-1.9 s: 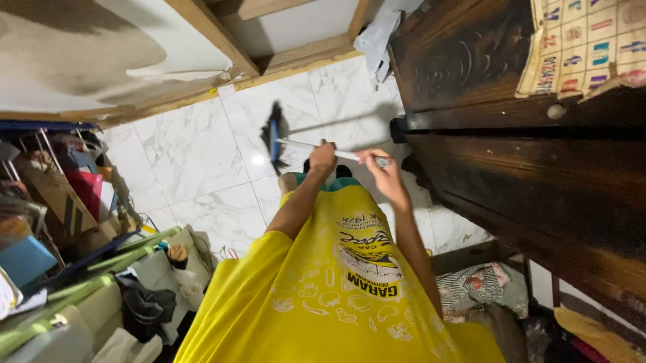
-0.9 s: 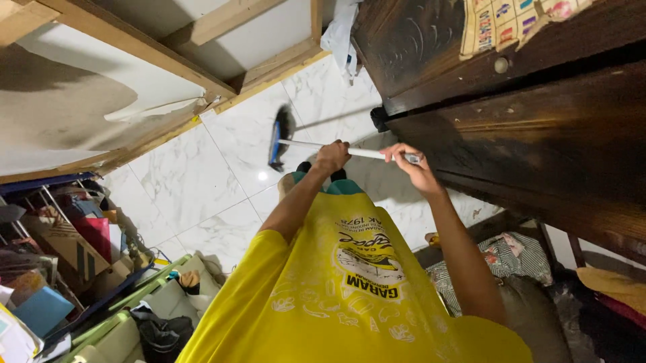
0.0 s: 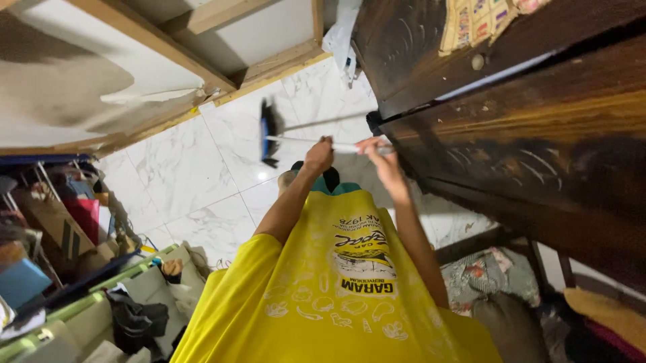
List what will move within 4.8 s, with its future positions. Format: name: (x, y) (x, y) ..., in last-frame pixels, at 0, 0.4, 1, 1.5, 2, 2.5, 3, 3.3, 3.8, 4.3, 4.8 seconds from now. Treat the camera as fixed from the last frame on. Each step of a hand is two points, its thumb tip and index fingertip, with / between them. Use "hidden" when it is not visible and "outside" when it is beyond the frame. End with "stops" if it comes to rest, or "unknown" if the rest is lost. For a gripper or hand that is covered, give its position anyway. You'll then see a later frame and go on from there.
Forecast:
broom with white handle and blue head: (305, 143) (310, 147) (276, 181) (257, 177) (262, 178) (257, 181) (306, 152) (299, 164) (316, 156) (285, 183) (257, 190)
left hand: (330, 149)/(330, 140) (336, 152)/(335, 145) (301, 178)/(299, 172) (293, 167)/(288, 162) (295, 170)/(293, 165) (288, 176)/(287, 170) (337, 162)/(337, 155) (327, 168)/(325, 164) (346, 166)/(344, 160) (314, 183)/(313, 177) (293, 178)/(288, 174)
right hand: (368, 146)/(363, 152) (362, 148)/(363, 154) (322, 167)/(323, 175) (308, 150)/(309, 158) (300, 160)/(306, 165) (304, 172)/(309, 178) (364, 164)/(366, 171) (364, 166)/(362, 176) (382, 160)/(383, 171) (336, 176)/(336, 183) (307, 161)/(310, 166)

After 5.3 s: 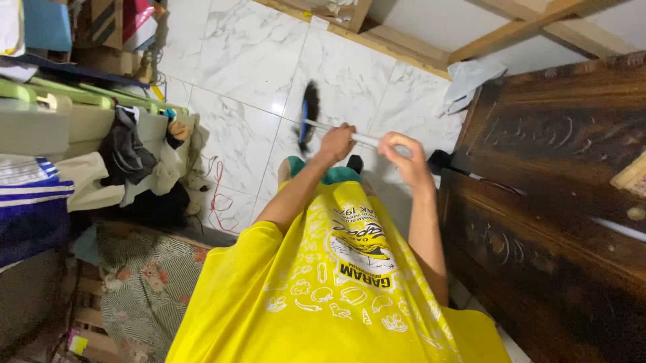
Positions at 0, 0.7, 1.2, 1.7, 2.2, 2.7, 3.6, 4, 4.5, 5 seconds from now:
broom with white handle and blue head: (328, 128) (290, 139) (298, 124) (322, 136) (318, 131) (361, 137) (373, 138) (348, 141) (353, 131) (369, 138)
left hand: (351, 142)/(350, 137) (320, 147)/(319, 141) (337, 139)/(332, 132) (350, 157)/(346, 152) (347, 147)/(342, 140) (382, 159)/(381, 154) (388, 157)/(390, 147) (365, 157)/(364, 152) (375, 151)/(373, 145) (379, 154)/(378, 152)
right hand: (382, 150)/(385, 154) (349, 143)/(349, 149) (391, 136)/(388, 143) (392, 165)/(386, 177) (387, 157)/(384, 169) (430, 172)/(426, 181) (426, 164)/(424, 171) (417, 165)/(410, 176) (434, 159)/(431, 174) (400, 167)/(404, 175)

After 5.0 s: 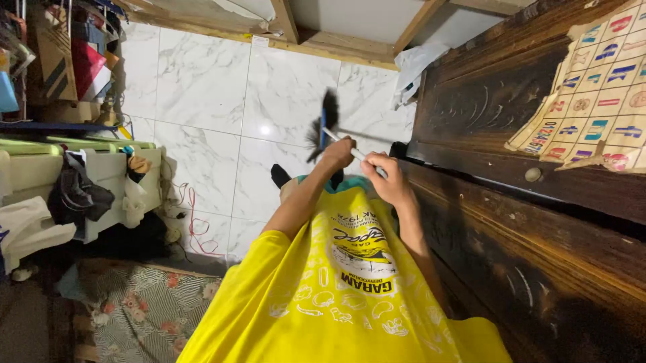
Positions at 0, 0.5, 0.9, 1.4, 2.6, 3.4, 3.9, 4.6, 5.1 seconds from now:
broom with white handle and blue head: (336, 139) (308, 145) (342, 135) (317, 143) (308, 144) (309, 139) (343, 135) (340, 142) (299, 143)
left hand: (353, 152)/(352, 150) (336, 157)/(334, 152) (364, 147)/(362, 143) (338, 156)/(339, 148) (339, 149)/(333, 147) (336, 147)/(334, 139) (369, 144)/(366, 139) (368, 154)/(365, 145) (320, 152)/(321, 145)
right hand: (364, 162)/(370, 169) (378, 155)/(374, 168) (387, 151)/(388, 161) (363, 158)/(363, 163) (373, 146)/(372, 152) (383, 144)/(378, 145) (402, 143)/(402, 145) (407, 158)/(407, 159) (356, 160)/(354, 159)

